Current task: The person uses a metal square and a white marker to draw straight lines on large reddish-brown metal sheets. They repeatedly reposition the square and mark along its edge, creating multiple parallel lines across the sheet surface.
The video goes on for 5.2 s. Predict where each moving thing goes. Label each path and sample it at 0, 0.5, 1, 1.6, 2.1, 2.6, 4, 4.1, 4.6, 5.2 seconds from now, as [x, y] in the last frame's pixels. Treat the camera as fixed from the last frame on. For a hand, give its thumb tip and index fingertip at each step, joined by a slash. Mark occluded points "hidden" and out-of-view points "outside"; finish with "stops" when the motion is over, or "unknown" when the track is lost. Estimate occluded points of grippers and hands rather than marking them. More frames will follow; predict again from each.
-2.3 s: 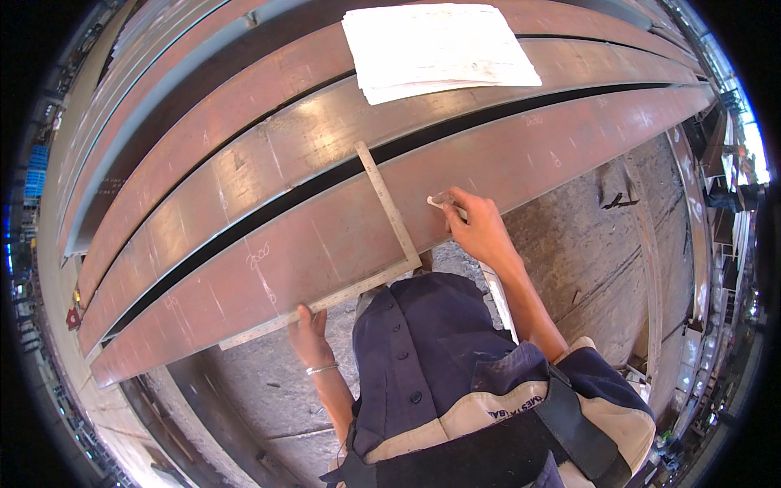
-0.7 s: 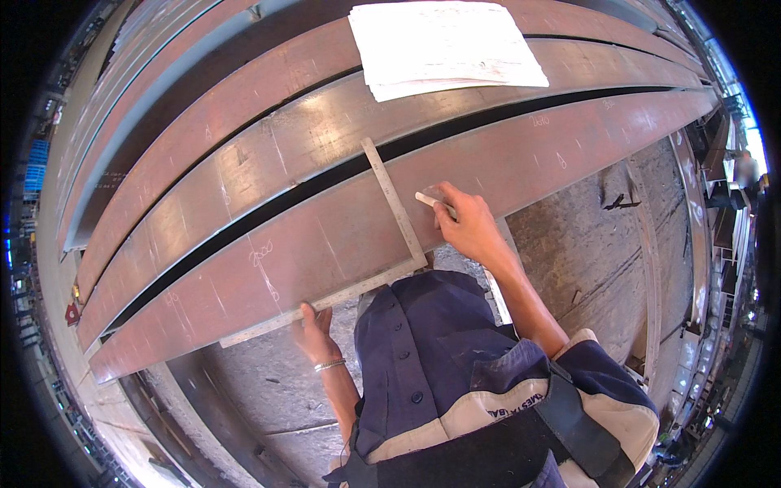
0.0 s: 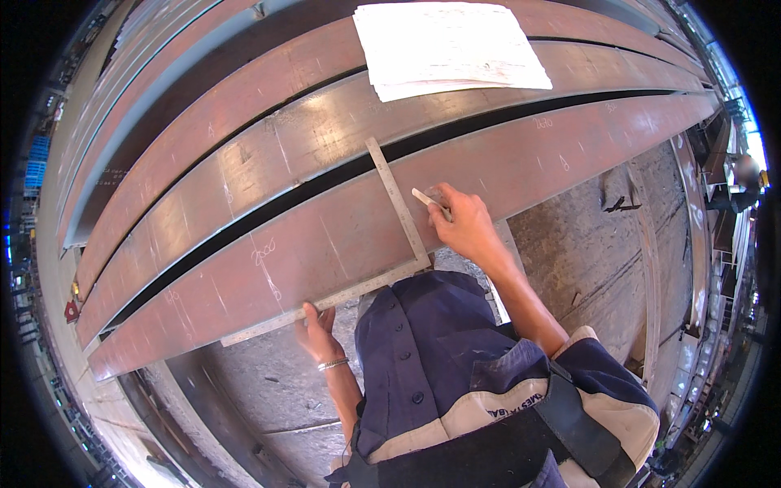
L-shaped metal square: [378, 281] [377, 281] [378, 281] [379, 279] [361, 269] [303, 198] [326, 191] [327, 191] stops
white chalk marker: [428, 201] [405, 192] [407, 198] [449, 200] [464, 203] [422, 179] [379, 160] [382, 158] stops
left hand: [304, 303]/[304, 303] [305, 303]/[305, 302] [305, 302]/[305, 302] [306, 300]/[306, 298] [278, 300]/[278, 298] [231, 224]/[232, 227] [259, 214]/[245, 233] [262, 214]/[240, 235] [264, 214]/[237, 242] [266, 216]/[248, 243]
right hand: [435, 204]/[437, 196] [407, 199]/[416, 193] [408, 206]/[413, 199] [450, 202]/[450, 193] [464, 199]/[464, 193] [425, 190]/[435, 183] [369, 166]/[380, 170] [371, 165]/[382, 168] stops

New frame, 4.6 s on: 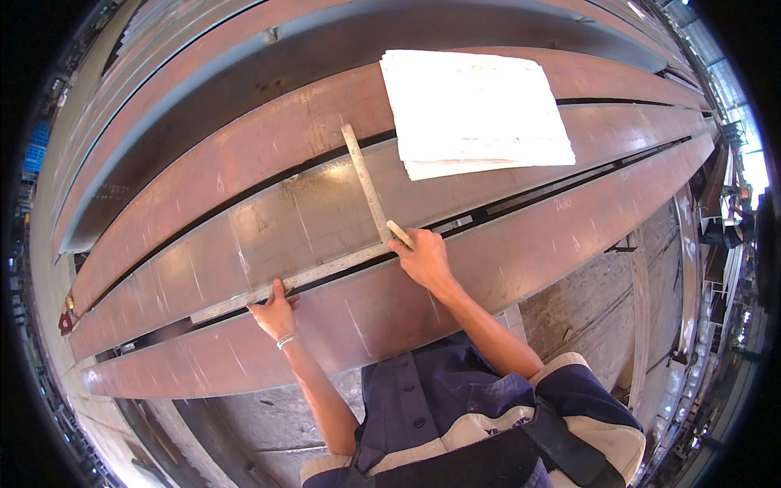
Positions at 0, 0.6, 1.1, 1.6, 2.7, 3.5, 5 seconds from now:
L-shaped metal square: [347, 261] [348, 262] [349, 263] [353, 264] [351, 259] [350, 268] [432, 307]
white chalk marker: [400, 233] [405, 233] [408, 234] [414, 225] [392, 213] [501, 239] [534, 295]
left hand: [277, 278]/[247, 298] [278, 279]/[259, 299] [279, 278]/[262, 299] [280, 278]/[264, 297] [282, 276]/[268, 295] [267, 293]/[271, 294] [373, 335]/[365, 327]
right hand: [391, 241]/[402, 245] [395, 241]/[402, 241] [397, 241]/[405, 243] [407, 231]/[418, 230] [395, 219]/[400, 220] [498, 244]/[503, 244] [529, 301]/[529, 301]

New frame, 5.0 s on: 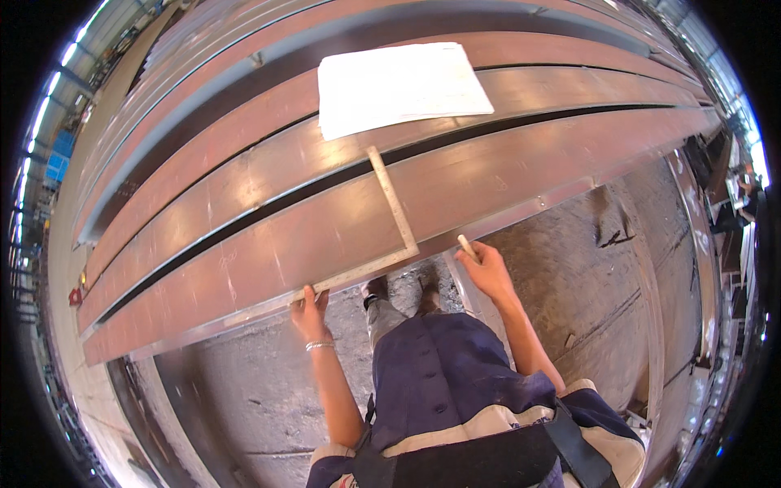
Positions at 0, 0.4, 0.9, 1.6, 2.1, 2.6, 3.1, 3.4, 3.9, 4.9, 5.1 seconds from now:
white chalk marker: [467, 248] [470, 240] [470, 238] [469, 238] [456, 242] [455, 241] [450, 239] [449, 238] [420, 197] [399, 187] [415, 218]
right hand: [460, 252]/[465, 257] [460, 248]/[464, 253] [461, 244]/[466, 251] [461, 246]/[463, 247] [452, 247]/[460, 253] [449, 245]/[459, 253] [445, 243]/[454, 251] [446, 242]/[454, 247] [421, 207]/[428, 202] [400, 188]/[404, 185] [417, 216]/[422, 214]

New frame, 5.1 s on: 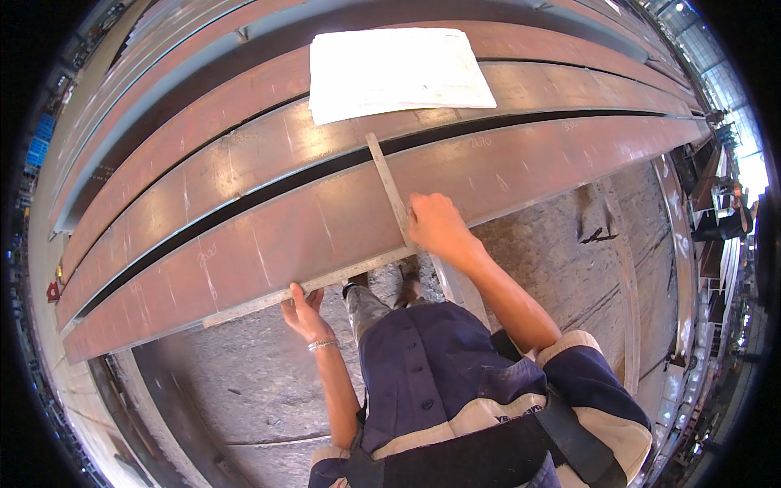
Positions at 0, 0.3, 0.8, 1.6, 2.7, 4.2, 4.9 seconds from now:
L-shaped metal square: [366, 265] [360, 269] [360, 258] [329, 234] [312, 217] [319, 185] [323, 181]
white chalk marker: [411, 213] [462, 174] [507, 211] [447, 132] [392, 80] [370, 150] [372, 155]
stack of white papers: [395, 72] [395, 72] [395, 72] [395, 72] [393, 38] stops
left hand: [293, 283]/[293, 284] [283, 289]/[284, 287] [274, 282]/[271, 278] [249, 269]/[249, 266] [238, 245]/[240, 246] [258, 198]/[241, 220] [259, 207]/[227, 213]
right hand: [414, 212]/[419, 210] [472, 180]/[471, 176] [508, 213]/[504, 212] [448, 145]/[457, 134] [405, 77]/[404, 73] [364, 156]/[378, 164] [367, 160]/[380, 169]

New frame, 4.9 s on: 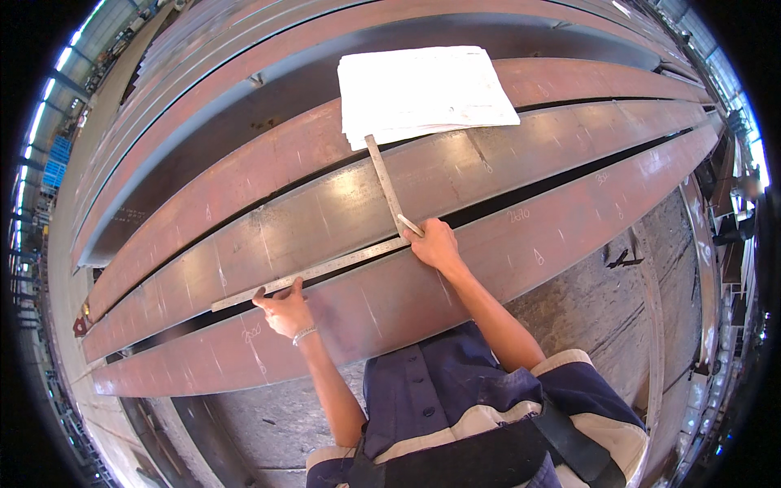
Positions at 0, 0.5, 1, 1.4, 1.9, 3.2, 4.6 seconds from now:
white chalk marker: [410, 226] [409, 223] [408, 223] [407, 225] [409, 226] [407, 197] [402, 200]
left hand: [299, 281]/[267, 287] [311, 275]/[309, 267] stops
right hand: [405, 232]/[418, 239] [405, 230]/[418, 236] [404, 229]/[414, 232] [403, 232]/[413, 235] [403, 231]/[416, 240] [413, 202]/[420, 201] [410, 197]/[413, 196]

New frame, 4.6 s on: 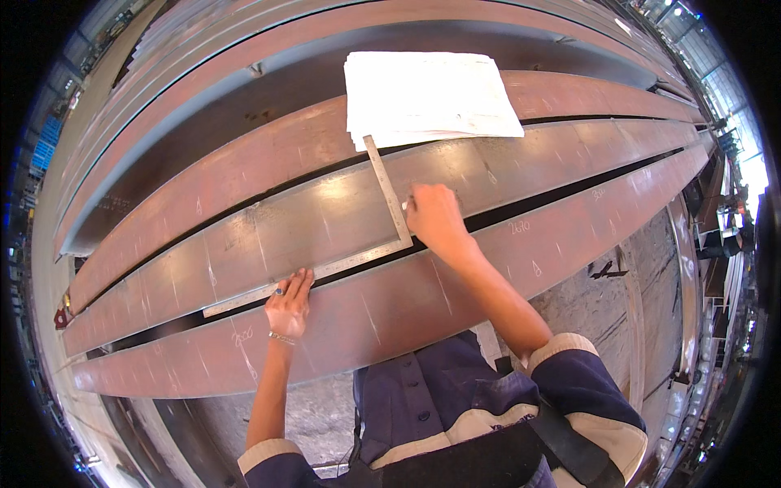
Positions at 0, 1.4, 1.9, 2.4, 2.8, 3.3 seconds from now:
L-shaped metal square: [362, 257] [461, 310] [466, 321] [459, 326] stops
white chalk marker: [406, 205] [549, 286] [519, 313] [509, 327] stops
left hand: [303, 288]/[309, 272] [423, 337]/[420, 317] [427, 350]/[428, 334] [391, 359]/[373, 360] [392, 348]/[382, 345] [386, 345]/[375, 341]
right hand: [414, 202]/[417, 202] [545, 284]/[542, 286] [507, 306]/[502, 315] [494, 312]/[491, 322] stops

